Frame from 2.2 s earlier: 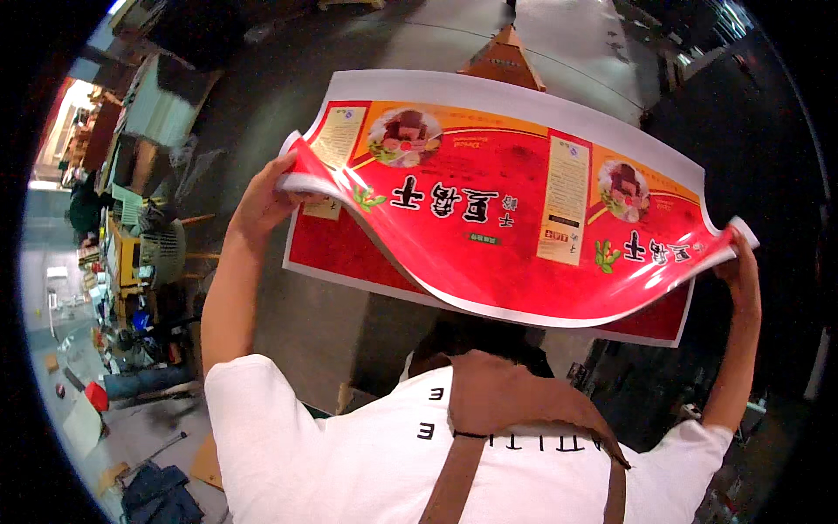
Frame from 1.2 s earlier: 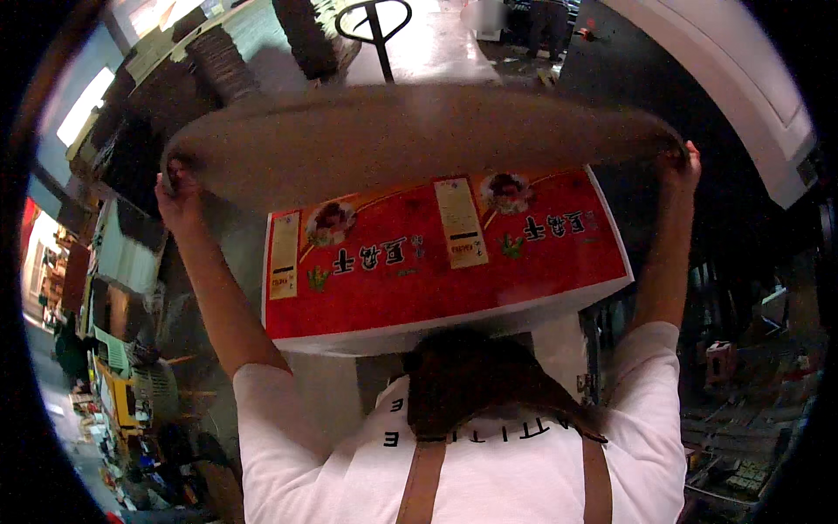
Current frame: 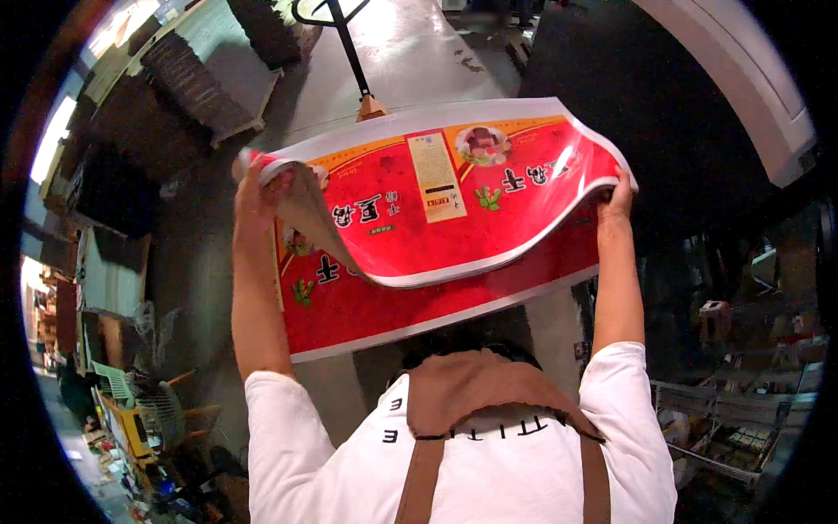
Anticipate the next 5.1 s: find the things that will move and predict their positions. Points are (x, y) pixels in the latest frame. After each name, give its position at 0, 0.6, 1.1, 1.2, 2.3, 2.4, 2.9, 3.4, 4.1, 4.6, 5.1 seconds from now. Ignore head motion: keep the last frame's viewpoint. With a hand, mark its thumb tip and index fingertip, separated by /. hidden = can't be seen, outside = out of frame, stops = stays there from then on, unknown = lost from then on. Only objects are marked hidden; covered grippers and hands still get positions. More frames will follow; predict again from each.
bundle of red printed sheets: (419, 210) (536, 285) (640, 311) (626, 297) (663, 222) (664, 218) (681, 191) hidden hidden hidden hidden
bundle of red printed sheets: (419, 304) (419, 304) (419, 304) (419, 304) (419, 304) (419, 304) (419, 304) (419, 304) (419, 304) (331, 103) (268, 159)
left hand: (257, 159)/(268, 159) outside (723, 251)/(741, 196) (719, 269)/(692, 257) (684, 168)/(676, 176) (689, 168)/(679, 175) (679, 134)/(677, 135) (481, 175)/(483, 153) (465, 177)/(463, 157) (340, 185)/(354, 176) (176, 288)/(192, 281)
right hand: (621, 166)/(608, 162) (721, 242)/(710, 227) (708, 282)/(699, 268) (689, 273)/(684, 261) (690, 212)/(687, 219) (689, 217)/(689, 222) (709, 227)/(702, 234) (542, 158)/(540, 163) (504, 154)/(510, 156) (503, 119)/(496, 124) (520, 120)/(513, 129)

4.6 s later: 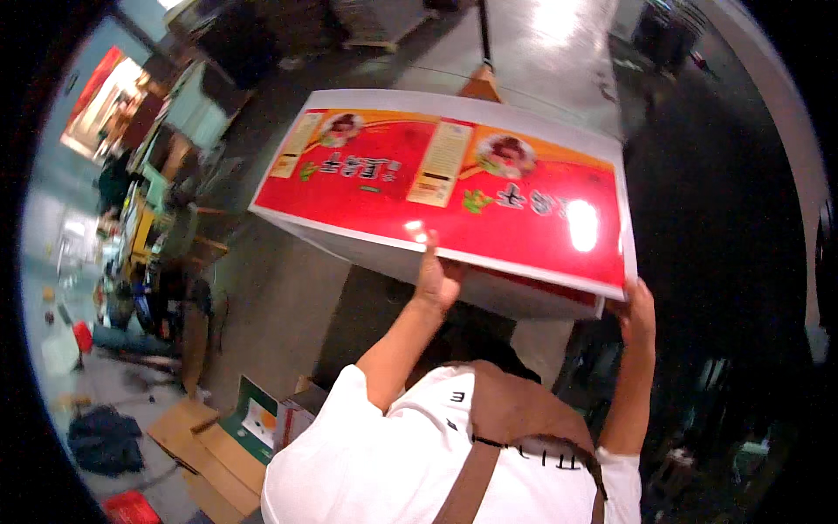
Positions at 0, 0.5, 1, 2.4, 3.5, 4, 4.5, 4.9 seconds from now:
bundle of red printed sheets: (452, 183) (388, 176) (373, 161) (411, 108) (422, 398) (518, 519) (586, 474) (637, 449)
left hand: (429, 232)/(451, 225) (232, 205)/(251, 206) (253, 191)/(261, 201) (229, 80)/(239, 69) (417, 301)/(469, 265) outside (655, 474)/(648, 463) (689, 429)/(683, 424)
right hand: (629, 277)/(620, 273) (642, 291)/(630, 286) (631, 245)/(635, 258) (695, 273)/(692, 253) (540, 463)/(552, 445) (562, 492)/(565, 482) (611, 491)/(612, 486) (658, 453)/(654, 452)

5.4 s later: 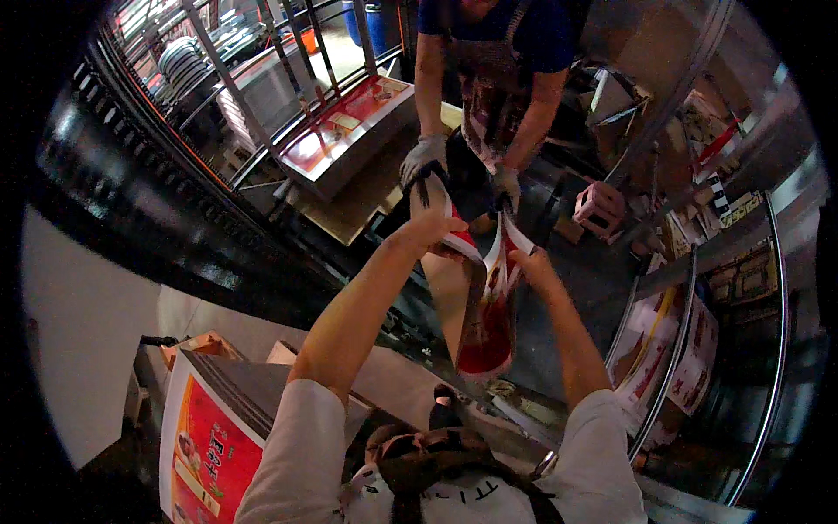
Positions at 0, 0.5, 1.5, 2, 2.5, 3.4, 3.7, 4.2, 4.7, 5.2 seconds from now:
bundle of red printed sheets: (478, 308) (489, 233) hidden hidden hidden hidden hidden hidden hidden hidden
bundle of red printed sheets: (212, 452) (212, 452) (212, 452) (212, 452) (209, 482) (210, 500) (205, 502) (223, 486) (188, 518) (184, 475)
left hand: (462, 229)/(460, 227) (421, 211)/(423, 207) (271, 485)/(252, 470) (270, 487)/(251, 473) outside/(231, 515) outside outside (161, 505)/(166, 505) unknown
right hand: (513, 253)/(513, 252) (547, 240)/(548, 250) (281, 431)/(286, 424) (273, 435)/(279, 427) (229, 435)/(238, 430) (212, 431)/(231, 422) (147, 421)/(160, 409) (163, 423)/(171, 423) (148, 456)/(144, 442) (207, 409)/(206, 416)

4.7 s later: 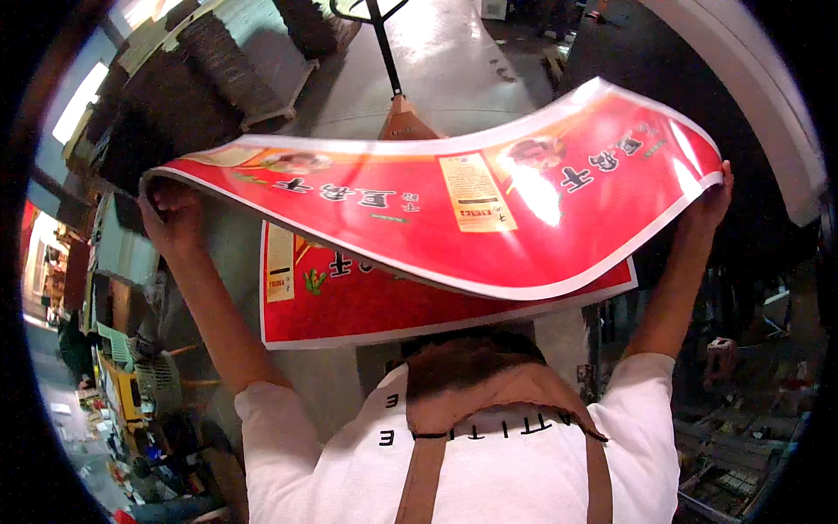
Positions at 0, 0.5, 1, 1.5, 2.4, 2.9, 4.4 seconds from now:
bundle of red printed sheets: (439, 203) (452, 170) (453, 243) (462, 196) (592, 243) (638, 200) hidden
left hand: (142, 188)/(154, 181) (214, 175)/(224, 174) (258, 154)/(267, 154) (326, 24)/outside (654, 192)/(643, 192) (689, 159)/(678, 157) (445, 145)/(446, 127)
right hand: (725, 164)/(710, 151) (684, 186)/(672, 185) (682, 228)/(670, 218) (684, 241)/(679, 221) (648, 242)/(638, 247) (670, 208)/(670, 207) (488, 130)/(494, 133)

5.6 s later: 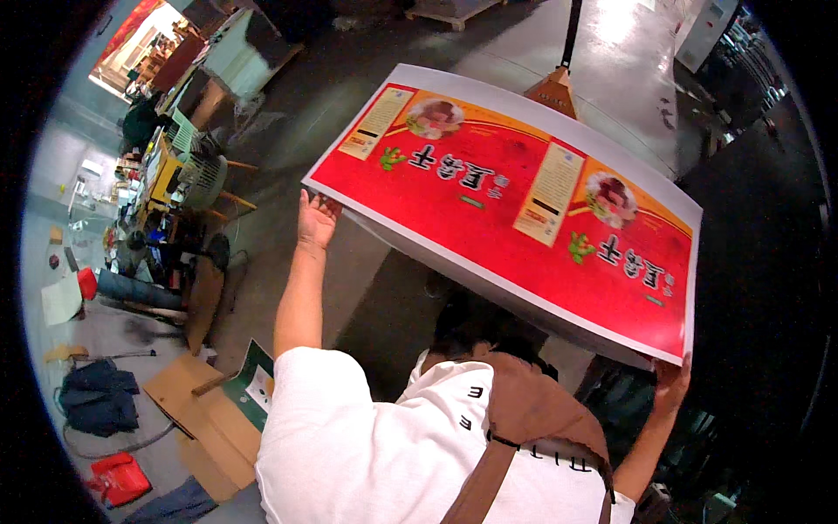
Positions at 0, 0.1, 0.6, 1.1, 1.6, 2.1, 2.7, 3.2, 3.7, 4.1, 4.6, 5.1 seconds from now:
bundle of red printed sheets: (504, 203) (497, 196) (475, 166) (505, 181) (521, 185) (567, 122) (515, 202) (523, 199) (580, 123) (646, 255) (716, 275) (745, 286)
left hand: (300, 189)/(327, 187) (293, 173)/(319, 179) (325, 161)/(330, 169) (357, 103)/(373, 107) (339, 54)/(354, 55) (334, 30)/(350, 22) (361, 43)/(372, 45) (423, 5)/outside (578, 31)/(615, 50) (711, 266)/(696, 259) (742, 274)/(737, 276) (761, 285)/(753, 282)
right hand: (690, 355)/(678, 342) (697, 356)/(686, 345) (706, 315)/(694, 320) (711, 238)/(704, 240) (752, 252)/(742, 242) (754, 305)/(752, 288) (711, 362)/(702, 349) (706, 357)/(705, 346) (650, 223)/(643, 229) (705, 312)/(701, 309) (713, 326)/(710, 327) (744, 332)/(740, 335)

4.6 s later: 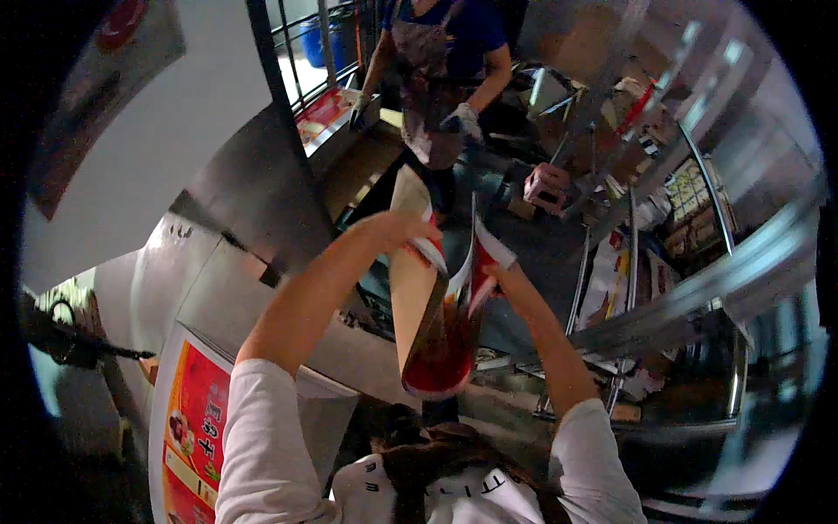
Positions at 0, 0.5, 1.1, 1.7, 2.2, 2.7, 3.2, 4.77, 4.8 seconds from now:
bundle of red printed sheets: (439, 321) (448, 233) (379, 138) hidden hidden hidden hidden hidden hidden
bundle of red printed sheets: (196, 426) (196, 426) (196, 426) (196, 426) (196, 426) (196, 426) (194, 457) (154, 502) (155, 500)
left hand: (434, 239)/(433, 239) (442, 174)/(437, 185) (418, 284)/(418, 269) (273, 442)/(259, 431) (271, 445)/(256, 433) (272, 444)/(257, 433) (282, 450)/(276, 445) outside outside
right hand: (487, 268)/(486, 265) (493, 198)/(493, 201) (448, 244)/(449, 250) (288, 382)/(293, 376) (287, 385)/(293, 379) (288, 384)/(293, 377) (275, 376)/(284, 374) (172, 349)/(186, 349) (165, 343)/(176, 343)

